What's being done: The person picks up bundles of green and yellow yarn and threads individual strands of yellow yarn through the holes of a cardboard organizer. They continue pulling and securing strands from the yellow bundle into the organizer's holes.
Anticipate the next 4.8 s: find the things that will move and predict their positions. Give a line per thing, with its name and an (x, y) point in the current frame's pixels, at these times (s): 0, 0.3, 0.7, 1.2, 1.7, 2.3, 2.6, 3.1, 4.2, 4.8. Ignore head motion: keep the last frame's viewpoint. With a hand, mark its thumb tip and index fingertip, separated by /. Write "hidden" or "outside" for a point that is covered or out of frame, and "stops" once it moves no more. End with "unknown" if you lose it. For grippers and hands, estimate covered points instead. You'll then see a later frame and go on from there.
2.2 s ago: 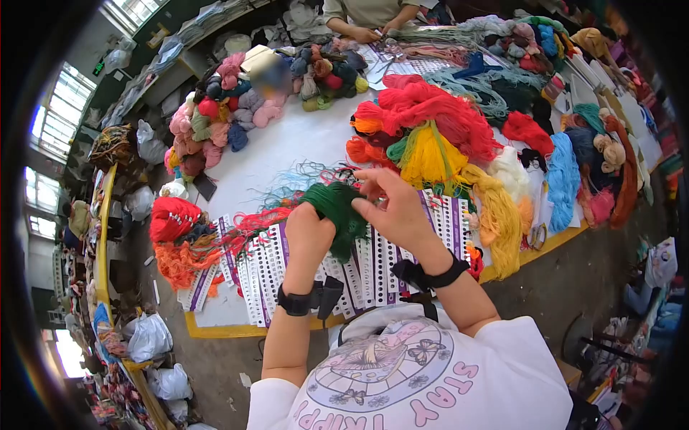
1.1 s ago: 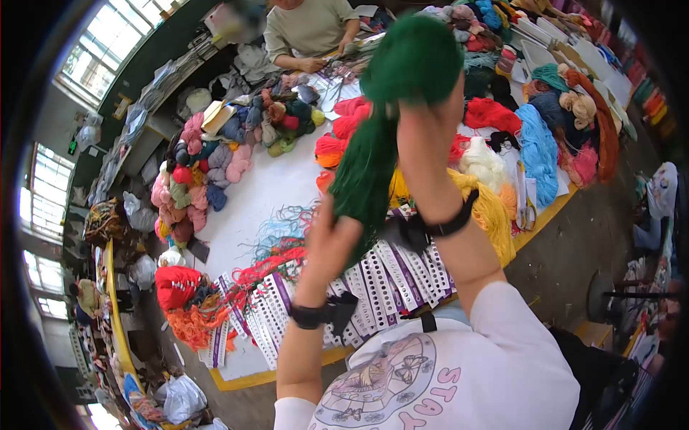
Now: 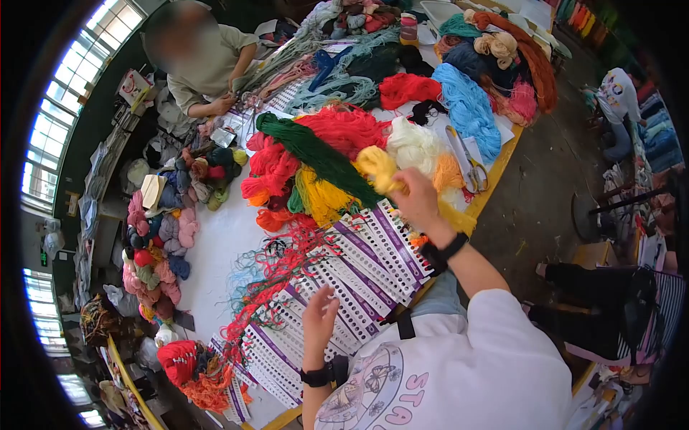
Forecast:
light yellow yarn bundle: (390, 177) (359, 281) (362, 296) (371, 294) (369, 294) (365, 294) (352, 296) (344, 314) outside outside
white printed paper sheet: (463, 156) (463, 156) (440, 165) (443, 168) (444, 170) (444, 170) (444, 170) (444, 170) hidden hidden
left hand: (337, 303)/(328, 287) (350, 291)/(345, 271) (339, 301)/(340, 283) (349, 302)/(352, 285) (349, 303)/(338, 285) (335, 291)/(326, 278) (333, 289)/(323, 277) (318, 319)/(313, 308) unknown
right hand: (393, 192)/(396, 181) (418, 182)/(440, 158) (434, 195)/(428, 189) (428, 207)/(425, 196) (427, 207)/(424, 196) (392, 233)/(387, 218) (346, 294)/(327, 264) (348, 298)/(336, 289) (219, 364)/(215, 352) (222, 343)/(222, 339)

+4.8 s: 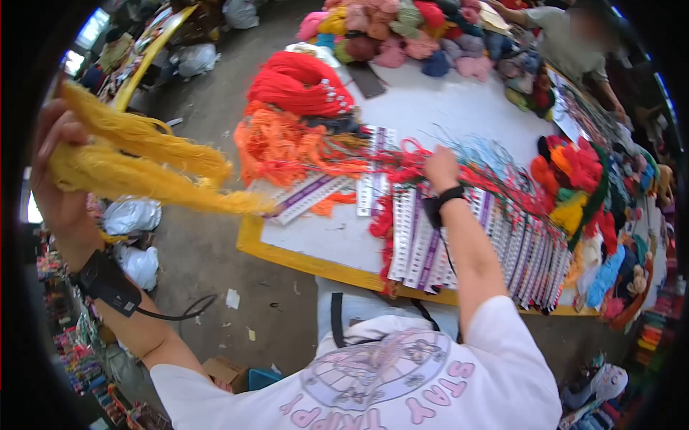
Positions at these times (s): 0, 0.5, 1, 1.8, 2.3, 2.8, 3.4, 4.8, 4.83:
light yellow yarn bundle: (140, 161) (291, 164) (333, 174) (294, 180) (330, 189) (325, 194) (326, 193) (334, 182) (334, 182)
yellow yarn strand: hidden hidden hidden (465, 181) (437, 181) (428, 185) (425, 187) hidden hidden
right hand: (433, 158)/(434, 156) (365, 205)/(359, 176) (393, 178)/(389, 176) (568, 194)/(565, 187) (406, 194)/(400, 196) (405, 192)/(404, 195) (405, 199)/(406, 197) (395, 188)/(395, 183) (395, 189)/(396, 184)

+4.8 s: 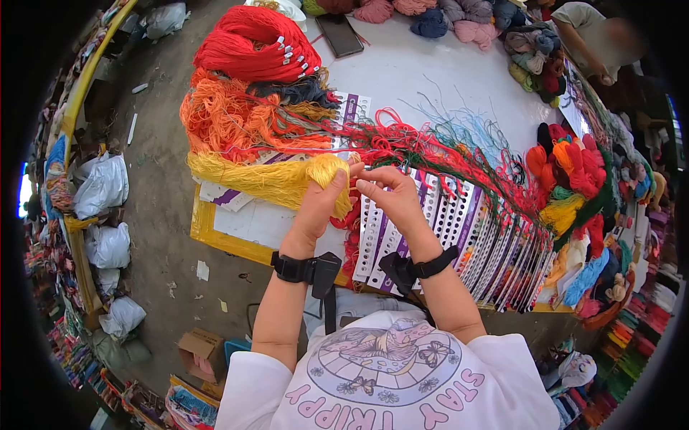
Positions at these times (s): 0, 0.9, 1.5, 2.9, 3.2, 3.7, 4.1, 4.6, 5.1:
light yellow yarn bundle: (278, 181) (237, 183) (284, 185) (280, 185) (281, 184) (280, 185) (278, 184) (255, 182) (214, 181)
yellow yarn strand: hidden (455, 167) (432, 164) (435, 160) (433, 160) (434, 161) (434, 162) (308, 188) (294, 174)
left hand: (341, 168)/(355, 162) (194, 177)/(202, 175) (377, 192)/(375, 192) (363, 189)/(363, 193) (365, 190)/(365, 194) (360, 187)/(360, 189) (346, 185)/(352, 185) (232, 166)/(241, 166) (186, 155)/(195, 148)
right hand: (359, 187)/(361, 179) (561, 195)/(559, 191) (379, 194)/(378, 189) (384, 188)/(387, 188) (379, 191)/(381, 191) (380, 193)/(382, 190) (378, 192)/(385, 195) (372, 200)/(384, 178) (374, 197)/(379, 181)

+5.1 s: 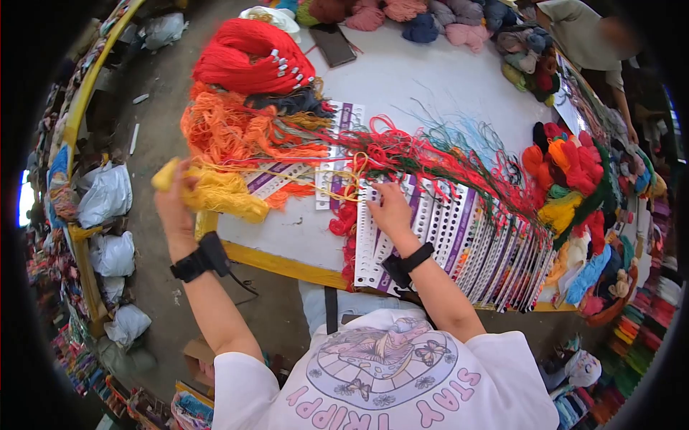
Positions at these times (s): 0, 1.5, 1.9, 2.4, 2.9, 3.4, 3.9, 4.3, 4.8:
light yellow yarn bundle: (215, 191) (247, 188) (281, 192) (281, 192) (281, 189) (264, 188) (240, 219) (242, 236) (258, 206)
yellow yarn strand: hidden (450, 178) (435, 186) (435, 185) (438, 183) (356, 190) hidden hidden hidden
left hand: (188, 168)/(196, 161) (214, 198)/(217, 197) (376, 195)/(375, 194) (368, 192)/(369, 192) (358, 181)/(359, 179) (313, 163)/(315, 166) (286, 176)/(329, 164) (325, 203)/(342, 184) (218, 191)/(226, 194)
right hand: (370, 202)/(374, 187) (551, 203)/(549, 194) (379, 194)/(375, 192) (385, 193)/(387, 192) (386, 192)/(388, 191) (389, 185)/(395, 181) (341, 193)/(337, 185) (351, 210)/(346, 203) (506, 195)/(498, 183)

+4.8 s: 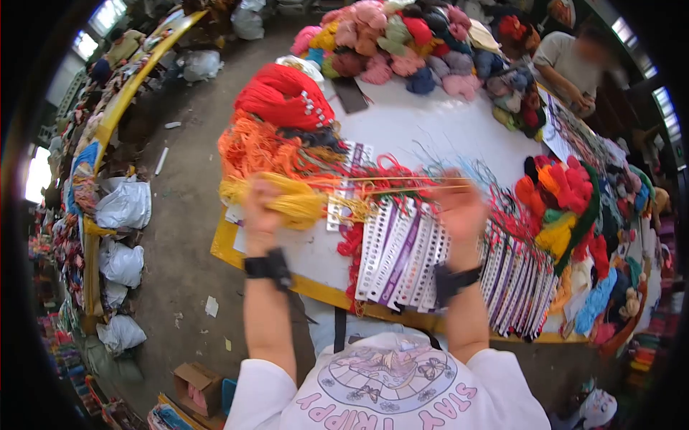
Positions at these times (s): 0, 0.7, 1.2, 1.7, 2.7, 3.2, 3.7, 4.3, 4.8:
light yellow yarn bundle: (282, 198) (312, 209) (311, 209) (311, 210) (308, 204) (292, 200) (289, 183) (291, 188) (288, 190)
yellow yarn strand: (393, 186) (443, 221) (441, 224) (444, 226) (441, 223) (351, 215) hidden hidden hidden
left hand: (253, 179)/(258, 183) (397, 213)/(395, 214) (390, 220)/(389, 222) (394, 218)/(394, 224) (367, 204)/(374, 208) (286, 178)/(290, 182) (346, 154)/(367, 154) (364, 165)/(370, 161) (296, 160)/(304, 159)
right hand: (485, 194)/(476, 183) (406, 217)/(407, 213) (407, 214)/(406, 217) (402, 224)/(403, 221) (402, 221)/(406, 224) (406, 215)/(411, 214) (367, 173)/(364, 170) (379, 176)/(375, 176) (462, 182)/(452, 174)

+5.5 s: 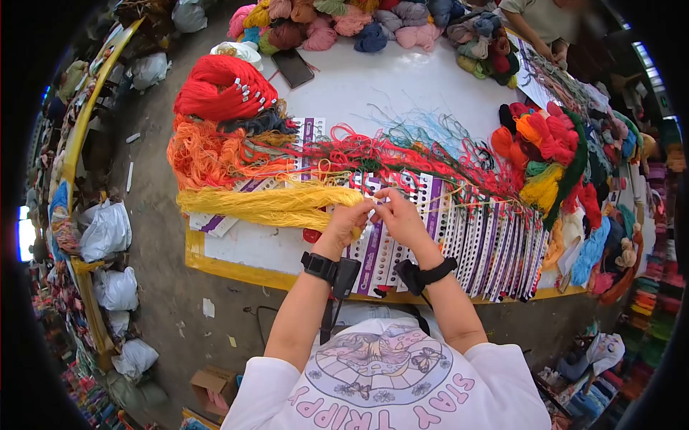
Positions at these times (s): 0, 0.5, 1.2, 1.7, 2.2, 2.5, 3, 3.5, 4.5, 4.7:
light yellow yarn bundle: (274, 204) (273, 204) (278, 205) (223, 205) (216, 206) (218, 204) (270, 192) (286, 200) (294, 197) (280, 199)
yellow yarn strand: (433, 200) (432, 205) (433, 198) (302, 196) hidden hidden hidden hidden hidden hidden
yellow yarn strand: hidden hidden hidden hidden (303, 156) (310, 154) (516, 208) (459, 208) (460, 207) (376, 189)
left hand: (371, 203)/(370, 205) (365, 207)/(366, 205) (375, 212)/(379, 207) (210, 168)/(225, 164) (281, 151)/(306, 140) (283, 149)/(296, 146) (331, 186)/(339, 184) (391, 196)/(386, 198) (396, 200)/(399, 198) (333, 168)/(333, 172)
right hand: (376, 205)/(376, 200) (379, 207)/(381, 206) (380, 198)/(387, 207) (360, 203)/(367, 190) (315, 163)/(311, 159) (331, 157)/(322, 152) (483, 197)/(480, 190) (405, 198)/(406, 196) (408, 189)/(408, 199) (407, 190)/(409, 194)

